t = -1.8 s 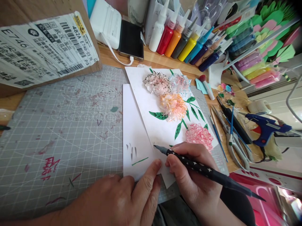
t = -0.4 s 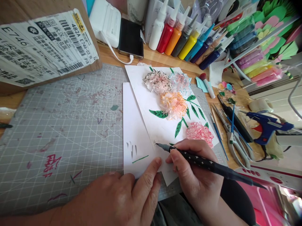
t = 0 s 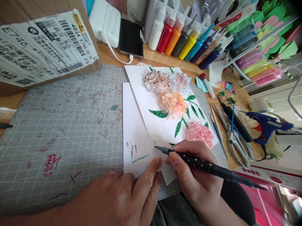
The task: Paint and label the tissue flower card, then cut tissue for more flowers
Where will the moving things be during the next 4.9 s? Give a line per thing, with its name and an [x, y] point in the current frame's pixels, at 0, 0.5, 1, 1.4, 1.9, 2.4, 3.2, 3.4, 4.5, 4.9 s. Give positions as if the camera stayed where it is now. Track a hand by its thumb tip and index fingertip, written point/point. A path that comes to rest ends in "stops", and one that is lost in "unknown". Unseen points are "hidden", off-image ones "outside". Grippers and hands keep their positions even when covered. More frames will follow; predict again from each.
left hand: [144, 211]/[160, 177] [140, 204]/[156, 178] [144, 207]/[158, 179] [144, 206]/[156, 178] [140, 206]/[157, 179] [144, 207]/[157, 178] [143, 202]/[158, 178] [143, 206]/[158, 178] [144, 211]/[158, 179] [142, 203]/[159, 179]
right hand: [172, 156]/[175, 152] [174, 152]/[177, 147] [173, 152]/[175, 147] [174, 151]/[177, 147] [175, 151]/[178, 148] [175, 152]/[178, 148] [175, 153]/[177, 150] [176, 153]/[178, 150] [177, 154]/[180, 152] [176, 156]/[177, 156]

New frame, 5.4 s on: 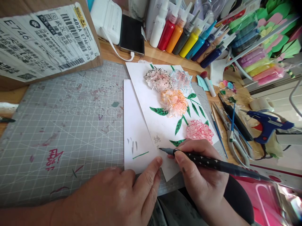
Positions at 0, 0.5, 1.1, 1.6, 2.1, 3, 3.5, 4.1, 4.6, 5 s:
black star-patterned brush pen: [214, 164] [214, 167] [218, 165] [218, 164] [218, 163] [219, 165] [219, 164] [220, 164] [219, 164] [221, 169]
left hand: [142, 200]/[159, 175] [139, 198]/[159, 175] [141, 202]/[158, 176] [140, 201]/[158, 177] [143, 204]/[158, 176] [141, 196]/[157, 175] [138, 197]/[156, 176] [139, 198]/[158, 176] [139, 195]/[159, 174] [140, 202]/[157, 183]
right hand: [178, 153]/[179, 155] [178, 155]/[180, 157] [180, 153]/[181, 156] [179, 153]/[179, 152] [181, 150]/[181, 150] [181, 153]/[182, 153] [182, 152]/[183, 153] [183, 150]/[183, 154] [182, 151]/[182, 150] [185, 157]/[186, 157]

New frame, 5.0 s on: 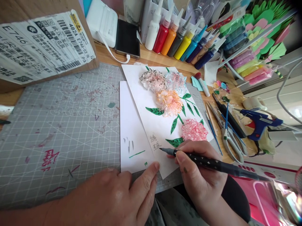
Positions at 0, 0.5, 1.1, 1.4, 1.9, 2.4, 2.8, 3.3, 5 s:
black star-patterned brush pen: [212, 164] [210, 169] [210, 170] [213, 168] [215, 174] [215, 175] [217, 174] [217, 175] hidden
left hand: [136, 201]/[154, 181] [139, 206]/[155, 180] [139, 204]/[154, 180] [140, 206]/[154, 180] [142, 209]/[154, 180] [143, 212]/[154, 180] [136, 202]/[153, 181] [137, 200]/[155, 179] [148, 207]/[159, 195]
right hand: [179, 154]/[180, 154] [176, 158]/[177, 159] [176, 158]/[177, 160] [179, 155]/[180, 156] [178, 160]/[179, 162] [178, 163]/[179, 164] [181, 161]/[182, 163] [180, 161]/[181, 165] unknown

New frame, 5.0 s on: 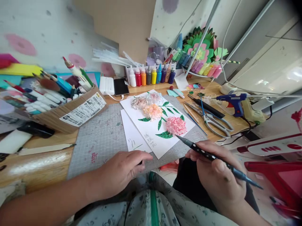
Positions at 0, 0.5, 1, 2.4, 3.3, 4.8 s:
black star-patterned brush pen: [217, 161] [205, 165] [182, 167] [112, 92] [38, 73] hidden
black pen cap: [140, 163] [138, 165] [140, 164] [84, 116] hidden hidden
left hand: [142, 164]/[150, 160] [145, 168]/[140, 168] [146, 170]/[147, 168] [131, 149]/[133, 146] [154, 160]/[159, 160] unknown
right hand: [215, 163]/[201, 150] [195, 161]/[204, 162] [179, 169]/[180, 163] [110, 80]/[116, 80] [18, 80]/[46, 88] [17, 97]/[19, 101]

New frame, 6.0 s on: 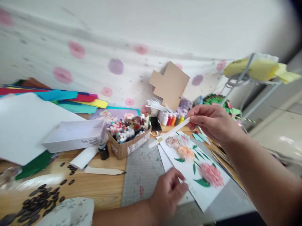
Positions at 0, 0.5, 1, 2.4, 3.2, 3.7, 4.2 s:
white pen with pale yellow band: [171, 132] [219, 204] [231, 181] [210, 184] stops
left hand: [187, 183]/[184, 181] [201, 205]/[192, 214] [192, 191]/[183, 201] unknown
right hand: [189, 119]/[190, 119] [215, 200]/[214, 200] [215, 179]/[216, 184] [196, 182]/[195, 177] [197, 182]/[197, 178] stops

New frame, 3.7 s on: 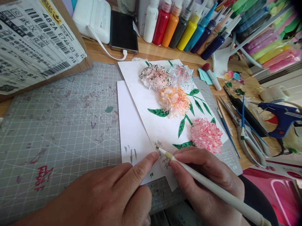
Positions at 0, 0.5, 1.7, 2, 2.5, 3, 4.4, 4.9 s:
white pen with pale yellow band: [210, 186] [213, 186] [211, 182] [212, 182] [215, 181] [214, 181] [216, 181] [218, 183]

